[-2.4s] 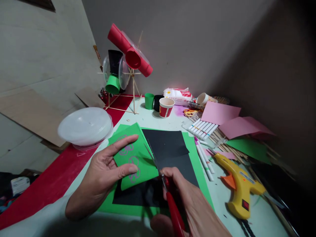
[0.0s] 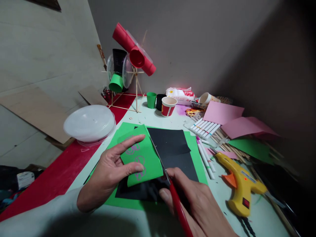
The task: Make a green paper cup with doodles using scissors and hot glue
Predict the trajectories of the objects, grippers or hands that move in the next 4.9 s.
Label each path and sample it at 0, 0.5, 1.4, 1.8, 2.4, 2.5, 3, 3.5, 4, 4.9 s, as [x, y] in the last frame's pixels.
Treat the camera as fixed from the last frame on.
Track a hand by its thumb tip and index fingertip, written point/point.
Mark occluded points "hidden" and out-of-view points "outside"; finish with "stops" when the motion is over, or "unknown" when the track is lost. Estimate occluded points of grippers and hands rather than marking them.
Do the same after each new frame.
green paper with pink doodles: hidden hidden [147, 164] [148, 165] [148, 165] [148, 166] [151, 170] [151, 173] [157, 202] [130, 164]
red-handled scissors: [171, 186] [172, 183] [171, 183] [170, 182] [170, 182] [170, 182] [172, 182] [182, 171] [190, 165] [186, 177]
right hand: [160, 189]/[162, 190] [161, 187]/[165, 190] [160, 188]/[163, 189] [170, 199]/[164, 187] [160, 191]/[164, 191] [161, 190]/[164, 190] [172, 194]/[162, 180] [170, 170]/[172, 175] [167, 173]/[178, 160] [168, 178]/[175, 182]

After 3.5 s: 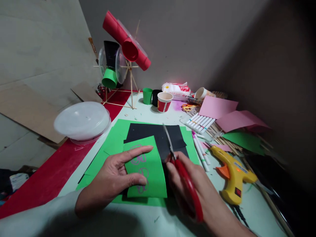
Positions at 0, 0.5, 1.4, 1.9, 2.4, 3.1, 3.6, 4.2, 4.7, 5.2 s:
green paper with pink doodles: [147, 168] [153, 196] [125, 160] [122, 158] [126, 163] [129, 161] stops
red-handled scissors: [177, 165] [184, 158] [181, 170] [171, 185] [170, 186] [170, 184] [169, 183] [168, 182] stops
left hand: [150, 177]/[152, 150] [150, 206]/[164, 180] [128, 145]/[130, 143] [124, 143]/[134, 132] [129, 149]/[140, 141] [131, 148]/[135, 144] [132, 147]/[136, 142] [132, 148]/[137, 143] stops
right hand: [166, 164]/[167, 169] [162, 168]/[173, 154] [163, 173]/[170, 176] [156, 202]/[170, 195] [157, 199]/[166, 194] [153, 204]/[168, 196] [152, 197]/[166, 194] [156, 191]/[163, 190] [155, 193]/[166, 193] [158, 187]/[162, 187]

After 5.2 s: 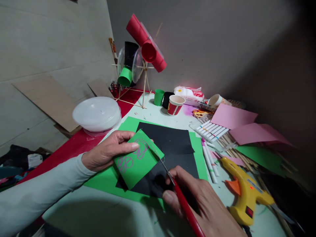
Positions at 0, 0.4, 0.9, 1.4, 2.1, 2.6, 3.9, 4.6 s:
green paper with pink doodles: [138, 158] [138, 159] [140, 163] [140, 164] [142, 168] [144, 171] [145, 173] [130, 134]
left hand: [143, 146]/[148, 142] [142, 148]/[143, 148] [144, 151]/[144, 151] [145, 152]/[145, 152] [147, 156]/[147, 157] [149, 159]/[149, 160] [153, 164]/[153, 165] [135, 126]/[136, 127]
right hand: [163, 188]/[166, 189] [170, 185]/[171, 200] [159, 190]/[168, 195] [161, 188]/[172, 202] [159, 191]/[171, 205] [160, 190]/[170, 199] [157, 187]/[169, 202] [165, 188]/[175, 188]

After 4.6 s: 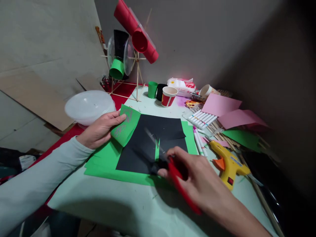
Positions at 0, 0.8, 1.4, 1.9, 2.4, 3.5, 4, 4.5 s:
green paper with pink doodles: [126, 125] [137, 144] [136, 142] [147, 171] [165, 132] [158, 132] [158, 133] [160, 137]
red-handled scissors: [171, 165] [181, 134] stops
left hand: [130, 117]/[131, 118] [142, 131]/[140, 128] [143, 130]/[140, 132] [162, 153]/[158, 148] [144, 119]/[142, 125] [159, 135]/[154, 143] [155, 135]/[148, 144] [157, 138]/[152, 146]
right hand: [161, 168]/[169, 168] [148, 168]/[155, 147] [167, 158]/[157, 154] [164, 151]/[160, 148] [181, 136]/[187, 133] [176, 145]/[174, 135] [177, 146]/[173, 147] [174, 144]/[179, 139]

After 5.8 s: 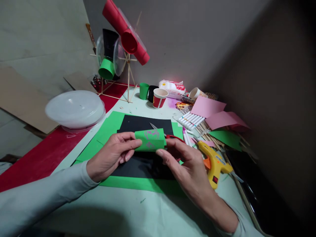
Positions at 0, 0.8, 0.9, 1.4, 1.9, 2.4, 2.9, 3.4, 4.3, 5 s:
green paper with pink doodles: [150, 140] [151, 143] [152, 144] [156, 143] [154, 143] [151, 143] [150, 144] [154, 139] [146, 148] [150, 148]
left hand: [144, 140]/[135, 146] [146, 143]/[136, 149] [146, 143]/[138, 149] [144, 143]/[143, 138] [141, 139]/[142, 142] [142, 138]/[139, 143] [145, 140]/[139, 144] [146, 144]/[138, 155] [150, 162]/[154, 125] [149, 160]/[152, 151]
right hand: [157, 149]/[158, 148] [160, 149]/[162, 151] [160, 150]/[161, 154] [161, 143]/[164, 153] [160, 146]/[160, 154] [154, 154]/[152, 152] [156, 151]/[155, 160] [166, 152]/[164, 162] [160, 159]/[159, 174] [155, 158]/[156, 167]

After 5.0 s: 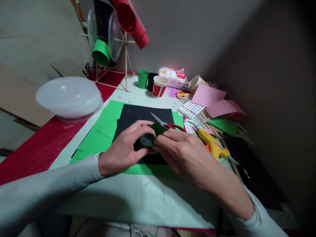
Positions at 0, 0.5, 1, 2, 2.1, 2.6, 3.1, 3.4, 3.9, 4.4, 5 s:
green paper with pink doodles: [153, 136] [154, 137] [163, 129] [157, 125] [158, 127] [156, 125] [157, 130] [162, 135] [158, 149] [144, 155] [142, 165]
left hand: [152, 147]/[155, 139] [154, 145]/[155, 134] [155, 142]/[149, 109] [150, 130]/[143, 135] [148, 129]/[142, 134] [145, 127]/[138, 129] [146, 127]/[142, 132] [142, 118]/[145, 126] [149, 129]/[146, 111] [151, 134]/[152, 126] [144, 120]/[147, 128]
right hand: [159, 145]/[159, 153] [157, 144]/[156, 151] [161, 134]/[159, 136] [163, 131]/[161, 136] [162, 133]/[160, 136] [186, 117]/[169, 106] [169, 126]/[164, 110] [166, 129]/[160, 113] [160, 131]/[156, 117] [164, 135]/[151, 123] [169, 139]/[149, 130]

